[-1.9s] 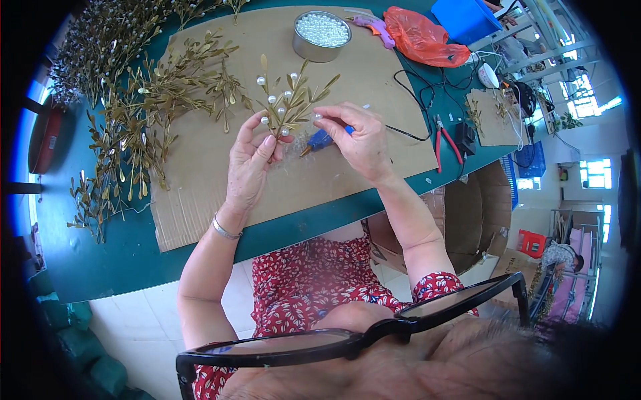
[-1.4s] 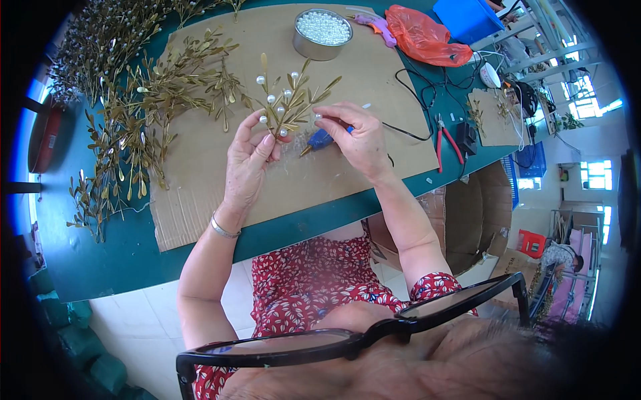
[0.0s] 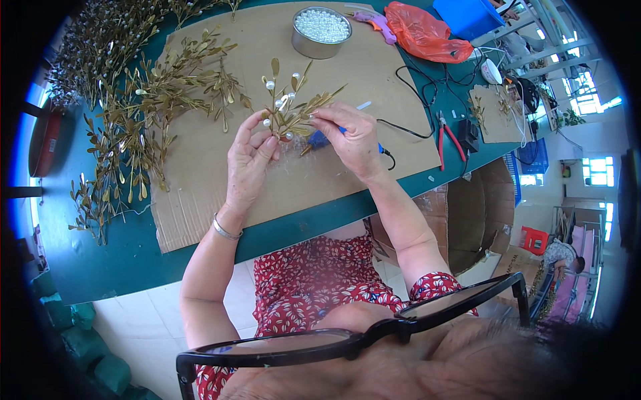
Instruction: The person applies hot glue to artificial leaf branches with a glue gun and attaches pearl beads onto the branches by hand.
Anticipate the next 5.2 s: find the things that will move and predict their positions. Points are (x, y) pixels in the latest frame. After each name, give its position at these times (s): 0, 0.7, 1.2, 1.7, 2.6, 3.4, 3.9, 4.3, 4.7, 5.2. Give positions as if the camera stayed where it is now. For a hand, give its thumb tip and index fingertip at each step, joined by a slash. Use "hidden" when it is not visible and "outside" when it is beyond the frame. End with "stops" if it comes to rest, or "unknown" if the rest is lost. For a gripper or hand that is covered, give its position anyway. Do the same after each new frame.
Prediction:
gold leaf branch with pearls: (289, 108) (264, 94) (258, 97) (280, 111) (291, 118) (290, 119) (234, 91) (258, 101) (265, 102) (284, 109)
blue hot glue gun: (324, 136) (324, 136) (337, 134) (405, 128) (387, 134) (403, 141) (350, 115) (335, 128) stops
left hand: (274, 137)/(267, 112) (263, 131)/(268, 115) (244, 123)/(260, 113) (255, 127)/(277, 122) (265, 130)/(284, 128) (263, 129)/(278, 124) (216, 121)/(234, 107) (233, 126)/(255, 116) (241, 125)/(261, 114) (256, 129)/(272, 119)
right hand: (315, 123)/(315, 112) (384, 120)/(381, 125) (358, 146)/(367, 138) (384, 149)/(375, 135) (375, 153)/(369, 148) (390, 139)/(393, 107) (360, 129)/(362, 121) (336, 29)/(338, 25) (323, 29)/(328, 28) (343, 111)/(340, 95)

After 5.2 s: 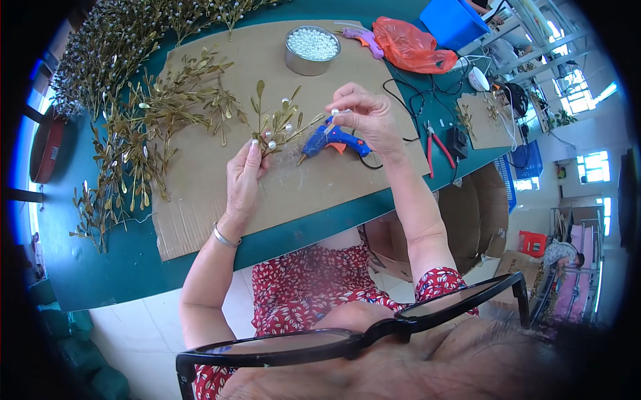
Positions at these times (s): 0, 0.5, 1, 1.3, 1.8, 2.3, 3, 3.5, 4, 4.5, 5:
gold leaf branch with pearls: (278, 125) (286, 134) (289, 133) (290, 134) (290, 135) (275, 126) (259, 110) (261, 113) (269, 114) (276, 115) (279, 117)
blue hot glue gun: (329, 137) (329, 137) (329, 137) (329, 137) (329, 137) (329, 137) (327, 136) (368, 147) (353, 140) (341, 133) (340, 132)
white pearl bead: (335, 112) (312, 126) (303, 136) (304, 140) hidden hidden hidden hidden hidden hidden hidden
left hand: (252, 143)/(267, 134) (264, 147)/(276, 140) (265, 147)/(277, 140) (266, 148)/(278, 141) (267, 148)/(278, 146) (257, 143)/(272, 138) (249, 138)/(250, 125) (251, 140)/(255, 126) unknown
right hand: (333, 124)/(329, 109) (316, 143)/(313, 127) (313, 142)/(311, 127) (315, 142)/(310, 127) (313, 143)/(312, 132) (344, 135)/(348, 138) (356, 152)/(356, 141) (361, 173)/(357, 159) (349, 166)/(342, 158) (337, 159)/(332, 155) (337, 158)/(333, 155)

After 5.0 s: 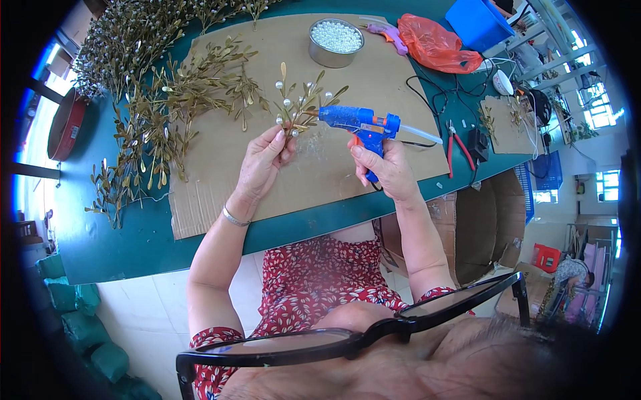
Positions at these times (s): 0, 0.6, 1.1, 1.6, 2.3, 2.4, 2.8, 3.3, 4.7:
gold leaf branch with pearls: (299, 105) (302, 106) (303, 106) (303, 106) (272, 96) (271, 95) (270, 99) (277, 96) (307, 111)
blue hot glue gun: (358, 121) (359, 123) (360, 124) (360, 124) (355, 131) (354, 132) (347, 137) stops
white pearl bead: hidden hidden hidden hidden hidden hidden hidden (350, 48) (350, 123)
left hand: (281, 133)/(294, 126) (283, 134)/(295, 127) (284, 134)/(296, 127) (284, 134)/(296, 127) (260, 124)/(273, 117) (261, 124)/(273, 117) (260, 129)/(272, 120) (265, 127)/(278, 118) (286, 135)/(299, 127)

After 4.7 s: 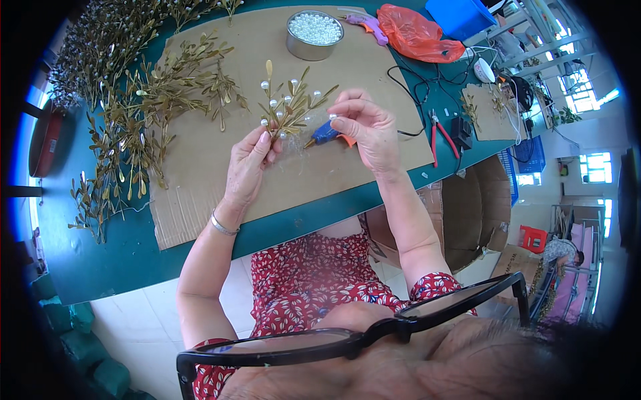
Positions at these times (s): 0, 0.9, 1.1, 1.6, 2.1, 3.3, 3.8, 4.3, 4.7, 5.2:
gold leaf branch with pearls: (286, 107) (293, 112) (294, 111) (296, 112) (296, 112) (274, 98) (283, 102) (290, 106) stops
blue hot glue gun: (327, 132) (327, 132) (327, 132) (327, 132) (327, 132) (338, 126) (378, 125) (375, 123) stops
white pearl bead: (333, 117) (306, 118) hidden hidden hidden hidden hidden hidden hidden hidden
left hand: (266, 133)/(279, 124) (274, 138)/(285, 127) (275, 137)/(286, 128) (278, 139)/(287, 127) (279, 139)/(287, 127) (264, 129)/(274, 120) (262, 128)/(275, 131) (268, 132)/(279, 130) stops
right hand: (335, 122)/(333, 111) (307, 123)/(307, 113) (307, 121)/(307, 111) (306, 123)/(305, 109) (306, 125)/(304, 111) (364, 147)/(364, 134) (371, 153)/(361, 142) (372, 152)/(363, 147) (370, 151)/(362, 145) (371, 150)/(363, 140)

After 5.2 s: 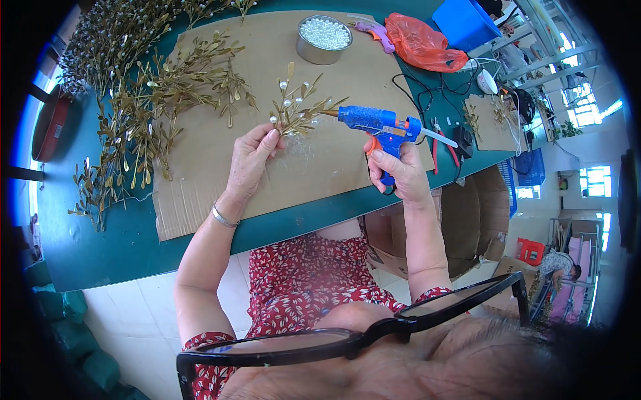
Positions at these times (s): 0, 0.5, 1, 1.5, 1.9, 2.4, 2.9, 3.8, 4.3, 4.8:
gold leaf branch with pearls: (297, 107) (296, 107) (249, 86) (255, 93) (261, 93) (277, 102) (284, 103) (290, 106) stops
blue hot glue gun: (380, 123) (382, 123) (335, 127) (326, 132) stops
white pearl bead: hidden hidden hidden hidden hidden (342, 95) (333, 100) (321, 104) stops
left hand: (275, 132)/(284, 127) (273, 131)/(283, 127) (244, 116)/(250, 108) (253, 123)/(257, 113) (257, 123)/(261, 113) (269, 130)/(273, 119) (274, 132)/(278, 121) stops
right hand: (376, 152)/(367, 143) (381, 153)/(370, 140) (354, 134)/(352, 125) (323, 33)/(326, 29) (327, 33)/(327, 31) (351, 93)/(339, 88) (337, 105)/(335, 97) (321, 112)/(323, 100) stops

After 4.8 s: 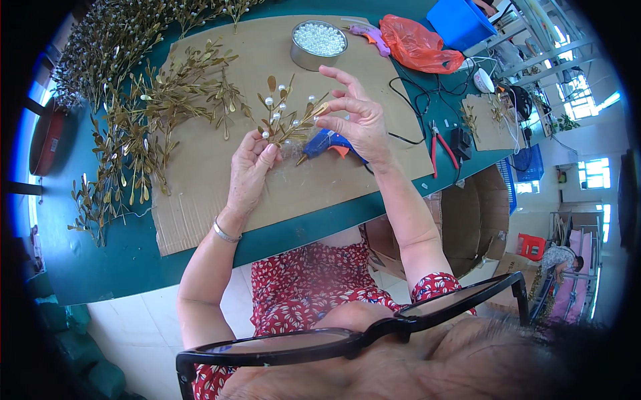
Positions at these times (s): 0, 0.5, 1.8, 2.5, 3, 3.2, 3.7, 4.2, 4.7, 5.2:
gold leaf branch with pearls: (286, 117) (283, 114) (286, 120) (284, 118) (291, 120) (289, 107) (274, 106) (264, 105) (266, 104) (243, 89)
left hand: (274, 143)/(275, 136) (271, 144)/(260, 128) (272, 144)/(256, 125) (270, 144)/(257, 120) (273, 143)/(257, 118) (276, 138)/(265, 123) (262, 138)/(277, 135) (262, 135)/(260, 130) (262, 135)/(262, 130) (247, 119)/(250, 116)
right hand: (318, 127)/(317, 114) (308, 132)/(309, 115) (301, 138)/(307, 137) (275, 144)/(279, 136) (329, 113)/(332, 113) (423, 116)/(415, 119) (330, 132)/(324, 139) (273, 144)/(281, 138) (309, 129)/(311, 135) (412, 172)/(413, 172)

